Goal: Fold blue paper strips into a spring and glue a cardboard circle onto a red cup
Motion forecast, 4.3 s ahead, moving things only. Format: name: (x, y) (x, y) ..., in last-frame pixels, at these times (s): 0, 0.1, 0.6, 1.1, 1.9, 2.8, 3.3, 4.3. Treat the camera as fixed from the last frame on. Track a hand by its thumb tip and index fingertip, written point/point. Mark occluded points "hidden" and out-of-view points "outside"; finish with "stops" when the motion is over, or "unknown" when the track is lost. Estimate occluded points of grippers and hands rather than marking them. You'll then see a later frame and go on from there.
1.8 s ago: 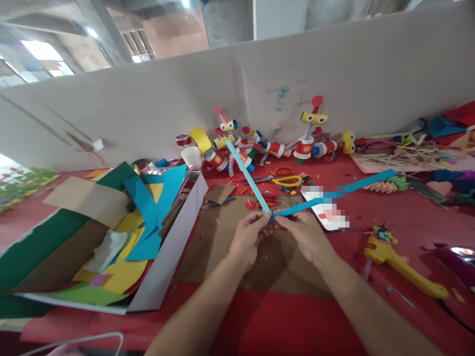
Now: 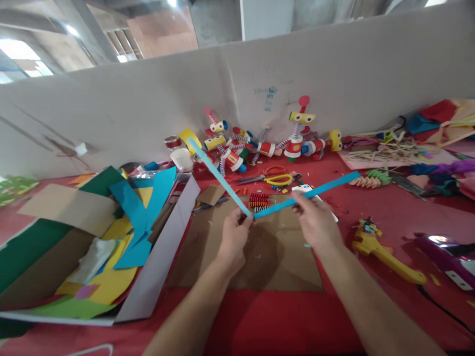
joined light and dark blue paper strips: (253, 216) (244, 208) (252, 214) (258, 216) (261, 217) (263, 214) (265, 216) (263, 218)
left hand: (255, 216)/(254, 216) (243, 209)/(242, 212) (255, 215)/(251, 216) (260, 217)/(255, 218) (262, 218)/(259, 219) (263, 217)/(264, 217) (261, 220)/(259, 218) (264, 217)/(266, 219)
right hand: (294, 194)/(295, 196) (332, 182)/(336, 186) (277, 206)/(279, 227) (259, 221)/(256, 216) (262, 220)/(258, 219) (264, 217)/(263, 215) (264, 217)/(266, 217) (263, 218)/(261, 215)

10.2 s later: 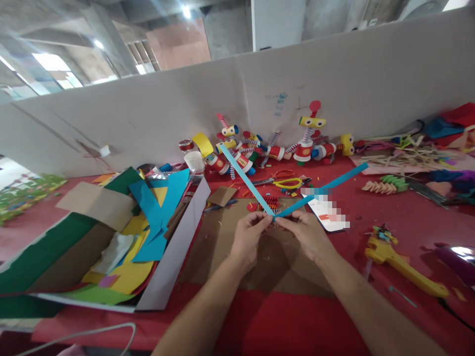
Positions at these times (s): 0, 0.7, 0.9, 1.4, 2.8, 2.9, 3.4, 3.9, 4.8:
left hand: (274, 216)/(274, 219) (281, 223)/(281, 226) (279, 221)/(280, 222) (274, 216)/(275, 216) (274, 217)/(274, 218) (274, 219)/(274, 217) (268, 213)/(266, 216) (273, 218)/(272, 218) (275, 220)/(274, 220)
right hand: (277, 217)/(276, 219) (280, 213)/(281, 224) (279, 211)/(276, 218) (278, 215)/(274, 211) (277, 217)/(274, 218) (277, 218)/(274, 216) (271, 224)/(270, 208) (277, 215)/(278, 214) (273, 220)/(273, 215)

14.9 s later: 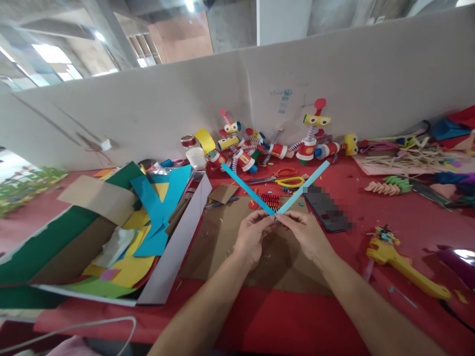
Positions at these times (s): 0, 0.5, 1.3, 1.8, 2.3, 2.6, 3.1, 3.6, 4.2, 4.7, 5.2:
right hand: (277, 214)/(274, 220) (277, 214)/(272, 215) (277, 215)/(277, 217) (275, 219)/(277, 218) (275, 218)/(271, 216) (273, 216)/(269, 214) (276, 215)/(275, 216) (278, 213)/(280, 217) (274, 216)/(270, 210) (275, 217)/(270, 213) (278, 216)/(277, 215)

